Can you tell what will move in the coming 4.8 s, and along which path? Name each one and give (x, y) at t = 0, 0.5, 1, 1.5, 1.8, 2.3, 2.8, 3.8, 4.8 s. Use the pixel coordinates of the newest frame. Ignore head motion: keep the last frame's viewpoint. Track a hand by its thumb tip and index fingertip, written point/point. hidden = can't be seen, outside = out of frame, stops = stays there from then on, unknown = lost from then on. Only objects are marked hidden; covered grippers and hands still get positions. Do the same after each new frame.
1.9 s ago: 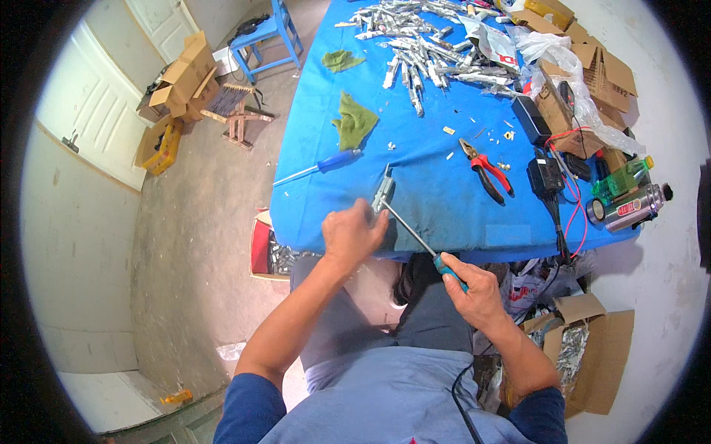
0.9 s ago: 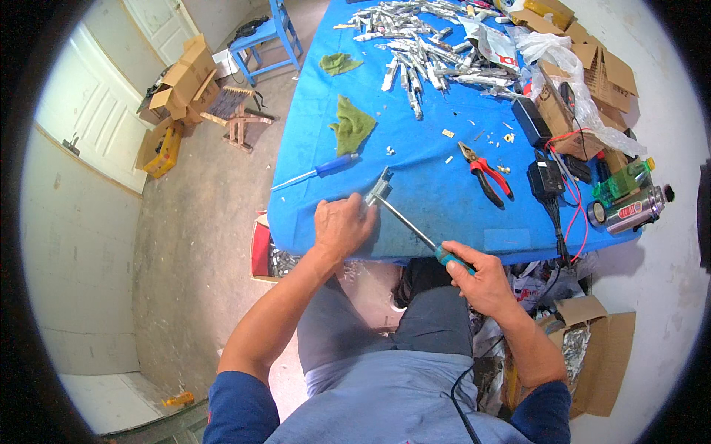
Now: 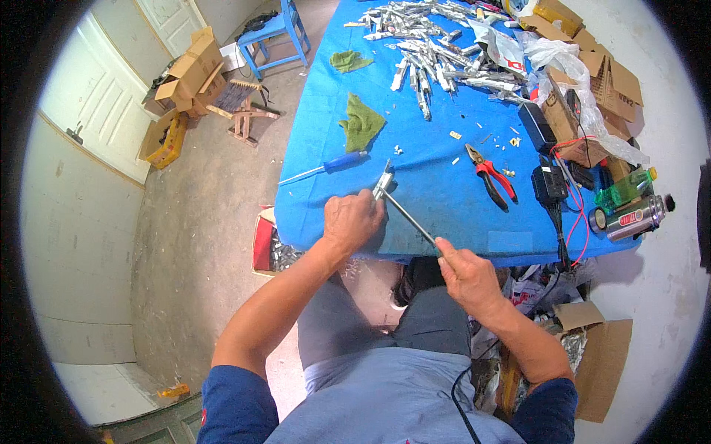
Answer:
teal-handled screwdriver: (429, 238) (436, 236) (440, 242) (438, 239) (437, 235) (444, 240) (443, 239) (441, 239) (437, 229)
silver metal hinge part: (381, 186) (387, 192) (390, 194) (391, 193) (391, 188) (390, 194) (389, 193) (394, 194) (391, 184)
left hand: (380, 205)/(365, 210) (385, 208)/(370, 213) (389, 211)/(374, 216) (388, 211)/(372, 216) (392, 205)/(376, 212) (390, 209)/(374, 215) (389, 210)/(372, 215) (392, 209)/(376, 215) (393, 200)/(380, 207)
right hand: (442, 264)/(440, 240) (457, 253)/(448, 239) (460, 261)/(453, 246) (460, 257)/(452, 244) (450, 261)/(450, 242) (465, 253)/(454, 244) (463, 259)/(453, 242) (460, 262)/(452, 243) (451, 255)/(452, 233)

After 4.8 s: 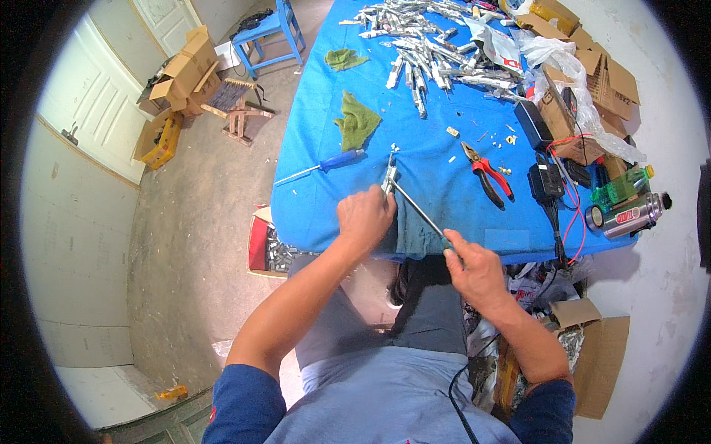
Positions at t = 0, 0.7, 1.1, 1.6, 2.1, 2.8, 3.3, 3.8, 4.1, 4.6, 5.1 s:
teal-handled screwdriver: (434, 226) (445, 201) (417, 199) (406, 187) (411, 184) (414, 157) (471, 258) (456, 258) (457, 254) (461, 239) (461, 232)
silver metal hinge part: (388, 182) (392, 189) (396, 200) (396, 205) (425, 210) (411, 205) (412, 206) (412, 203) (412, 203) (410, 199) (407, 199)
left hand: (390, 198)/(376, 205) (392, 208)/(375, 213) (400, 210)/(385, 225) (407, 224)/(395, 233) (362, 198)/(348, 203) (381, 214)/(373, 209) stops
right hand: (449, 253)/(449, 231) (444, 234)/(444, 223) (404, 229)/(403, 215) (404, 215)/(399, 207) (426, 203)/(414, 201) (429, 175)/(422, 169) (497, 295)/(495, 268) (480, 287)/(477, 263) (482, 284)/(479, 260) (489, 263)/(480, 240) (491, 249)/(481, 237)

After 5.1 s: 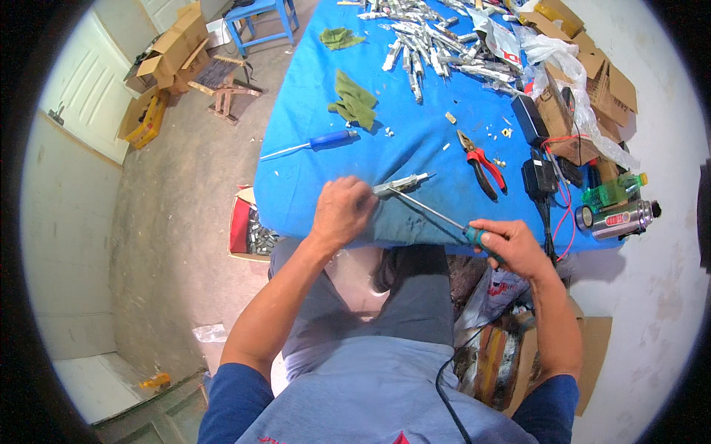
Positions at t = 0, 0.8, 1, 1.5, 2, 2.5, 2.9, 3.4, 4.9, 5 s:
teal-handled screwdriver: (452, 223) (457, 222) (457, 220) (455, 228) (453, 226) (447, 228) (449, 231) (442, 234) (453, 215) (452, 216)
right hand: (483, 242)/(472, 229) (487, 240)/(475, 227) (488, 229)/(474, 222) (483, 247)/(475, 230) (485, 248)/(475, 227) (476, 246)/(467, 227) (478, 253)/(471, 234) (469, 254)/(459, 236) (479, 232)/(468, 214) (477, 234)/(467, 215)

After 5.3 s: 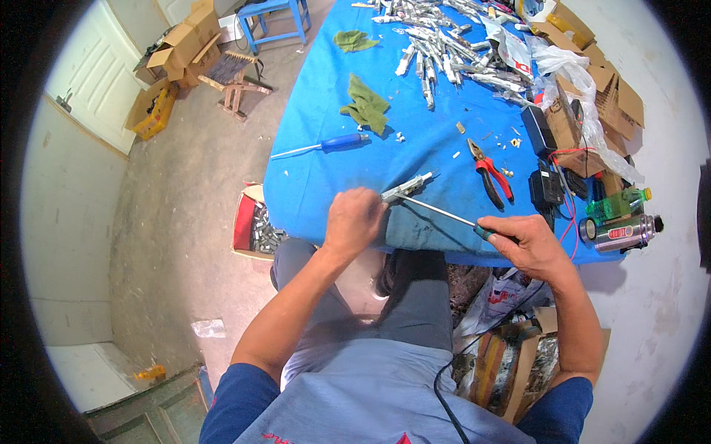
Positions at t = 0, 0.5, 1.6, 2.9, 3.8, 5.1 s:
teal-handled screwdriver: (464, 221) (462, 221) (464, 216) (450, 227) (444, 232) (453, 240)
silver metal hinge part: (403, 190) (402, 186) (402, 183) (393, 183) (391, 181) (405, 197)
left hand: (384, 206)/(375, 205) (385, 206)/(375, 206) (383, 203)/(375, 204) (378, 205)/(368, 207) (378, 203)/(368, 207) (385, 217)/(371, 221)
right hand: (493, 241)/(482, 223) (493, 238)/(483, 221) (490, 234)/(480, 216) (478, 243)/(468, 232) (470, 243)/(457, 240) (470, 267)/(471, 249)

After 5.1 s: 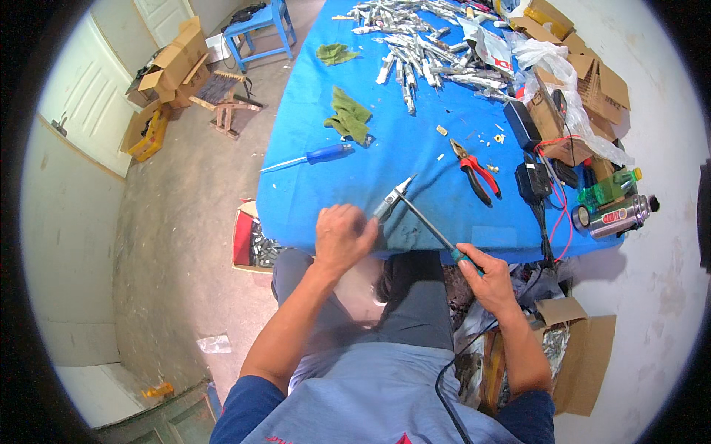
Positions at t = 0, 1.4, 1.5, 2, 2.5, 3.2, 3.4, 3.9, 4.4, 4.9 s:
teal-handled screwdriver: (442, 239) (437, 239) (444, 241) (451, 237) (460, 233) (461, 232) (458, 228) (460, 214) (453, 206) (471, 231)
silver metal hinge part: (391, 201) (392, 197) (394, 199) (394, 200) (397, 202) (398, 201) (398, 201) (403, 205) stops
left hand: (373, 222)/(361, 227) (389, 220)/(371, 224) (390, 221)/(372, 224) (393, 221)/(375, 224) (399, 225)/(380, 227) (400, 226)/(381, 228) (401, 226)/(382, 228) (404, 228)/(386, 229) stops
right hand: (461, 264)/(460, 246) (464, 265)/(461, 246) (467, 266)/(463, 247) (474, 266)/(470, 246) (484, 256)/(478, 238) (486, 253)/(478, 235) (484, 249)/(478, 234) (482, 225)/(483, 220) (472, 213)/(478, 209) (496, 237)/(486, 231)

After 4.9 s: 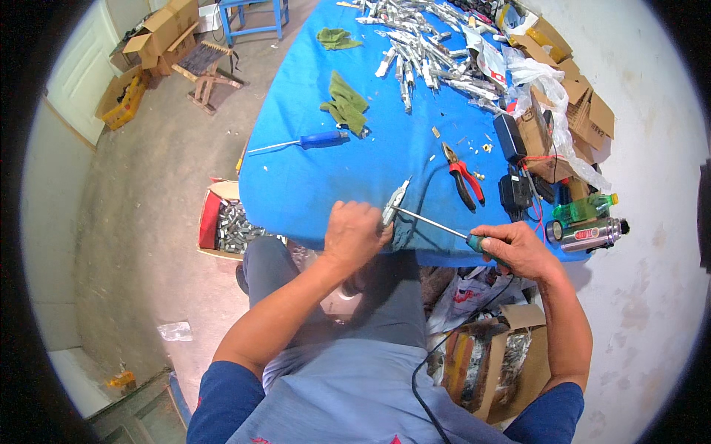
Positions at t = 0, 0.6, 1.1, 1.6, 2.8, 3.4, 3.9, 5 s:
teal-handled screwdriver: (459, 234) (450, 244) (456, 246) (457, 238) (423, 257) (428, 251) (425, 248) (420, 244)
silver metal hinge part: (393, 204) (387, 200) (388, 200) (389, 200) (373, 203) (373, 202) (372, 199) (364, 199)
left hand: (390, 228)/(372, 226) (385, 225)/(366, 225) (384, 226)/(365, 227) (386, 227)/(366, 228) (364, 227)/(343, 223) (365, 226)/(345, 226) stops
right hand: (483, 242)/(472, 236) (470, 266)/(466, 247) (477, 261)/(471, 245) (481, 258)/(473, 240) (441, 283)/(440, 265) (451, 277)/(449, 258) (448, 273)/(444, 254) (449, 253)/(435, 249)

